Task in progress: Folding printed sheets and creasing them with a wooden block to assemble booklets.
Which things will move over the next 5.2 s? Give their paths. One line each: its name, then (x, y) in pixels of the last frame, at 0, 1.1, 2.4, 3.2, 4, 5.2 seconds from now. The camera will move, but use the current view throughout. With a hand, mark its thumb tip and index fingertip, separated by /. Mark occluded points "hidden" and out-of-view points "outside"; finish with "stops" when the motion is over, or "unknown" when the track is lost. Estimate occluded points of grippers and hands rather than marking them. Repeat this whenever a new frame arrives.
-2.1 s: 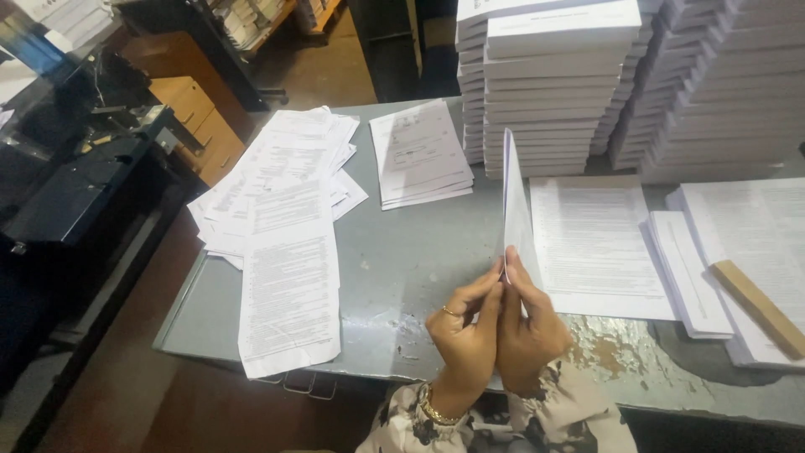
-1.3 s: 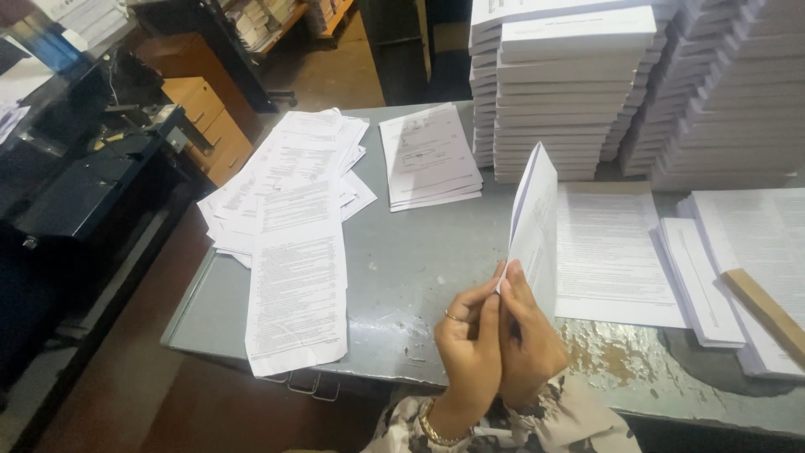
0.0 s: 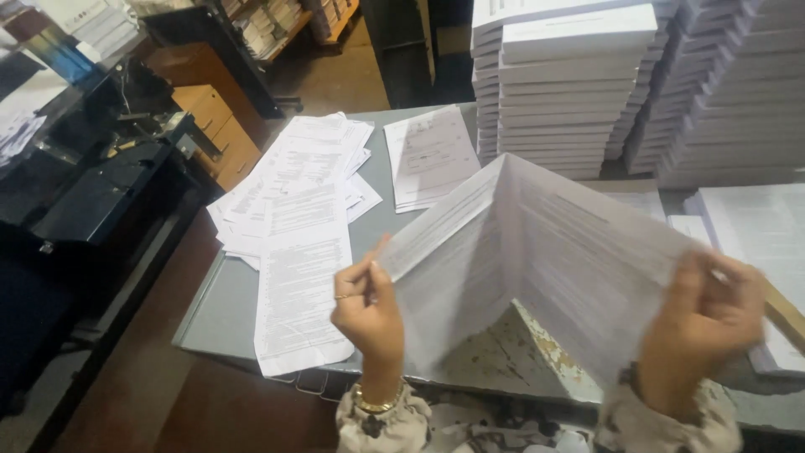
folded printed sheet: (516, 252) (557, 236) (549, 238) (545, 243) (480, 308) (477, 288)
left hand: (376, 263)/(380, 264) (489, 273)/(489, 272) (480, 287)/(488, 282) (481, 285)/(479, 283) (389, 263)/(395, 265) (391, 311)/(389, 311)
right hand: (691, 252)/(697, 259) (507, 279)/(508, 276) (493, 290)/(498, 281) (476, 293)/(483, 277) (577, 275)/(586, 255) (424, 326)/(411, 288)

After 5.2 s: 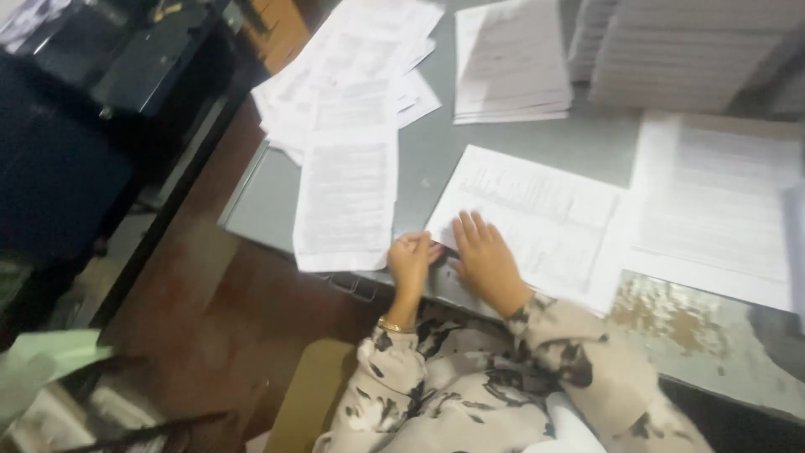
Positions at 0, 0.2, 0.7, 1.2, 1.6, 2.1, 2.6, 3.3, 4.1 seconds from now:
folded printed sheet: (531, 226) (529, 230) (530, 235) (530, 235) (527, 240) (516, 236) (517, 238) (525, 243) (517, 232)
left hand: (432, 235)/(429, 234) (426, 250)/(424, 248) (424, 253)/(422, 253) (423, 253)/(421, 253) (419, 254)/(417, 255) stops
right hand: (464, 257)/(458, 215) (473, 273)/(463, 247) (475, 278)/(463, 262) (469, 278)/(462, 266) (462, 280)/(460, 270) (555, 327)/(559, 296) (560, 328)/(564, 301) (507, 311)/(508, 283) (492, 289)/(487, 271)

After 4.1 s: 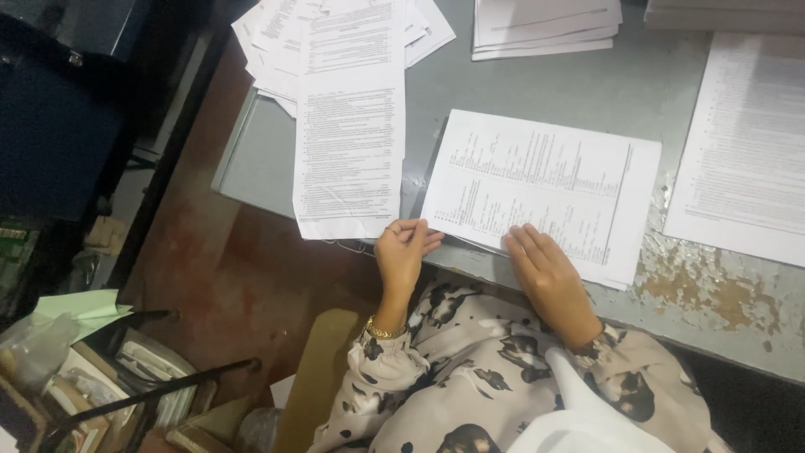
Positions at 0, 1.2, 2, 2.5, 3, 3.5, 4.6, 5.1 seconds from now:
folded printed sheet: (542, 198) (546, 191) (545, 191) (547, 191) (550, 193) (553, 195) (561, 192) (554, 190)
left hand: (427, 225)/(425, 225) (428, 220)/(423, 219) (495, 243)/(482, 230) (493, 245)/(483, 228) (494, 244)/(484, 228) (500, 246)/(486, 233) stops
right hand: (511, 261)/(506, 241) (514, 251)/(510, 239) (510, 249)/(509, 244) (508, 251)/(507, 245) (508, 250)/(507, 245) (509, 250)/(507, 246) (514, 244)/(511, 241) (517, 241)/(513, 237)

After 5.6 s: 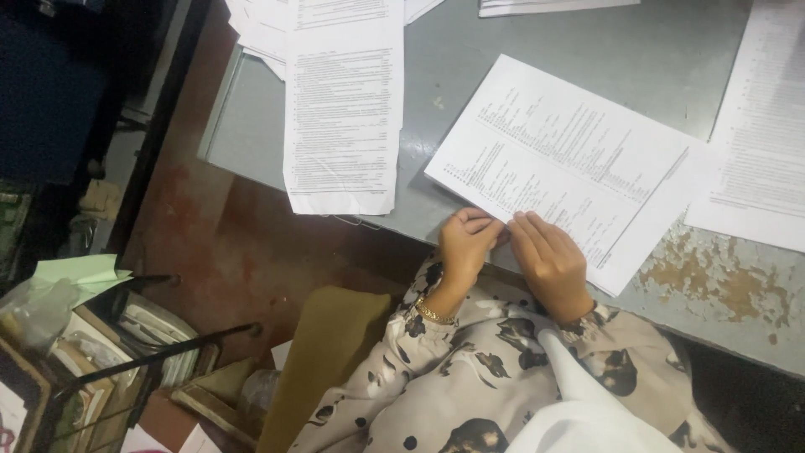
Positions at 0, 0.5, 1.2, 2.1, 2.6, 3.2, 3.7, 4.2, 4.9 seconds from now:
folded printed sheet: (566, 171) (574, 173) (569, 171) (562, 172) (565, 173) (570, 208) (569, 204) (567, 198) (553, 153)
left hand: (505, 219)/(492, 216) (503, 221)/(493, 213) (472, 201)/(482, 207) (441, 172)/(436, 178) (438, 177)/(433, 183) (448, 224)/(444, 226) (447, 229)/(444, 228) (446, 238)/(441, 238) (444, 221)/(440, 220)
right hand: (513, 230)/(510, 224) (512, 235)/(508, 226) (514, 236)/(505, 226) (510, 238)/(504, 229) (512, 239)/(506, 230) (459, 205)/(445, 175) (458, 205)/(448, 175) (449, 201)/(477, 151) (444, 182)/(452, 139)

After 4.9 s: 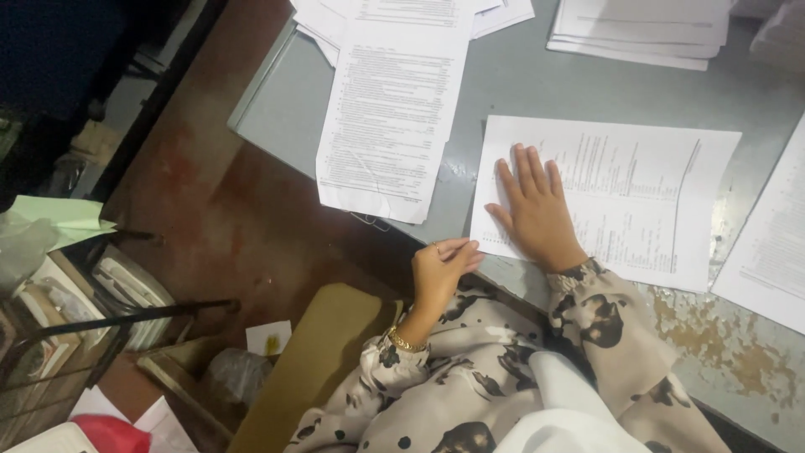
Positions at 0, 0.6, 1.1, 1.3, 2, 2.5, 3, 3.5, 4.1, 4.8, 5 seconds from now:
left hand: (481, 243)/(473, 240) (476, 245)/(472, 243) (515, 158)/(527, 142) (517, 139)/(537, 116) (519, 147)/(540, 129) (526, 152)/(547, 121) (529, 151)/(553, 123) (531, 163)/(559, 127) (539, 162)/(564, 132) stops
right hand: (484, 204)/(499, 163) (483, 205)/(507, 160) (489, 204)/(510, 156) (490, 208)/(512, 157) (502, 200)/(529, 158) (525, 164)/(541, 122) (532, 163)/(546, 126) (535, 165)/(555, 128) (579, 162)/(596, 130) (695, 163)/(716, 134) (604, 162)/(619, 136)

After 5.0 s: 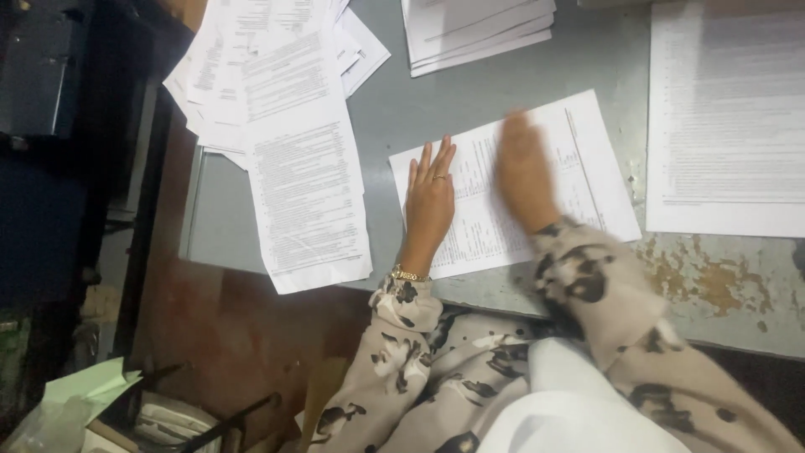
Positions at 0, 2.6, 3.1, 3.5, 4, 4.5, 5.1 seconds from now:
folded printed sheet: (516, 187) (537, 192) (549, 182) (549, 185) (549, 180) (523, 192) (529, 192)
wooden creasing block: hidden (740, 185) (470, 236) (487, 112) (460, 148) (495, 119) (486, 223)
left hand: (447, 177)/(453, 144) (486, 309)/(463, 276) (492, 315)/(465, 279) (485, 313)/(462, 276) (486, 312)/(464, 274) (428, 278)/(422, 249) (463, 180)/(471, 140)
right hand: (506, 151)/(507, 123) (652, 244)/(641, 201) (447, 246)/(434, 235) (455, 114)/(453, 113) (433, 148)/(425, 158) (462, 127)/(446, 122) (451, 243)/(437, 216)

